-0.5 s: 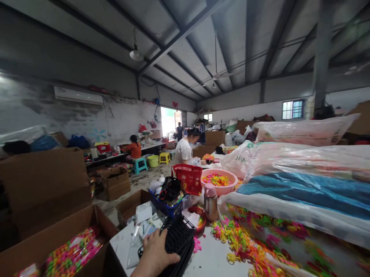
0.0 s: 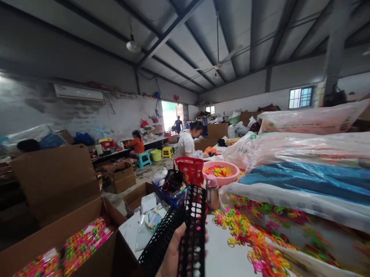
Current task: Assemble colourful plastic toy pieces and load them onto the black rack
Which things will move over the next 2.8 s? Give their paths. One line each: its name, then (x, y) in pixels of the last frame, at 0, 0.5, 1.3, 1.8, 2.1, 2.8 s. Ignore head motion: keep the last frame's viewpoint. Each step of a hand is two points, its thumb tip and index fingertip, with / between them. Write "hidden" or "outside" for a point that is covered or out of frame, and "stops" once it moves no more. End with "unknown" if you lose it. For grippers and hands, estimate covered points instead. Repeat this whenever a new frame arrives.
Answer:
black plastic rack: (194, 229) outside outside outside outside outside
left hand: (187, 223)/(201, 227) outside outside outside outside outside

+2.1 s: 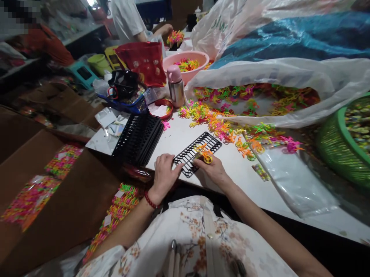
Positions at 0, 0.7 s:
yellow and orange toy pieces: (203, 153) (178, 155)
right hand: (194, 160)/(196, 160) (177, 160)/(175, 160)

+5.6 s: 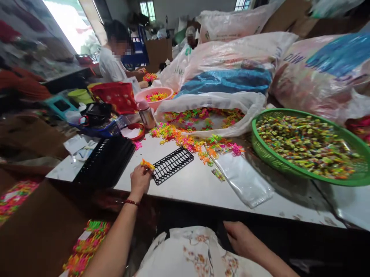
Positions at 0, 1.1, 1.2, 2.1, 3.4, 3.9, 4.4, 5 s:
black plastic rack: (172, 165) (176, 169) (176, 169) (184, 169) (185, 168) (184, 168) (184, 168) (187, 167)
yellow and orange toy pieces: (147, 165) (153, 168) (153, 167) (159, 169) (160, 172) stops
orange toy piece: hidden hidden (197, 148) (181, 169) (178, 163) (178, 163) (177, 164) (168, 166)
left hand: (151, 169)/(151, 169) (155, 171)/(156, 170) (155, 172)/(156, 170) (151, 173)/(149, 166) (165, 172)/(161, 178) (158, 175)/(160, 173) (158, 165)/(161, 162) (159, 167)/(163, 162)
right hand: (216, 234)/(221, 241) (199, 145)/(203, 144) (200, 149)/(204, 149) (184, 174)/(185, 174) (174, 167)/(176, 171) (174, 167)/(177, 171) (174, 168)/(177, 172) (165, 172)/(166, 173)

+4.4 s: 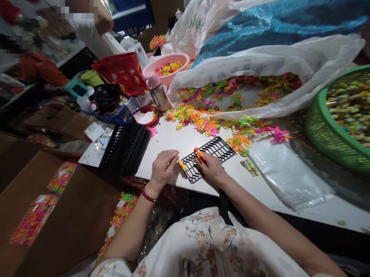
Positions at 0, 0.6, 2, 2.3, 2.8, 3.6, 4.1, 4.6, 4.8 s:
black plastic rack: (208, 158) (211, 158) (211, 162) (213, 162) (211, 160) (210, 159) (213, 166) stops
yellow and orange toy pieces: (182, 165) (184, 165) (182, 155) hidden hidden hidden hidden hidden hidden
orange toy piece: (199, 154) (188, 156) hidden hidden hidden hidden hidden hidden hidden
green toy piece: hidden hidden (251, 122) (251, 122) (237, 129) (198, 145) (192, 154) (191, 160) (191, 163)
left hand: (178, 157)/(181, 153) (179, 159)/(183, 154) (193, 168)/(196, 154) (192, 167)/(196, 155) (188, 165)/(194, 156) (189, 166)/(191, 155) (187, 165)/(189, 155) (189, 165)/(193, 151) (191, 167)/(195, 153)
right hand: (196, 159)/(199, 163) (186, 162)/(186, 163) (205, 157)/(202, 153) (253, 130)/(253, 132) (228, 135)/(229, 136) (189, 153)/(192, 155) (189, 162)/(186, 162) (193, 163)/(189, 163) (190, 165)/(190, 166)

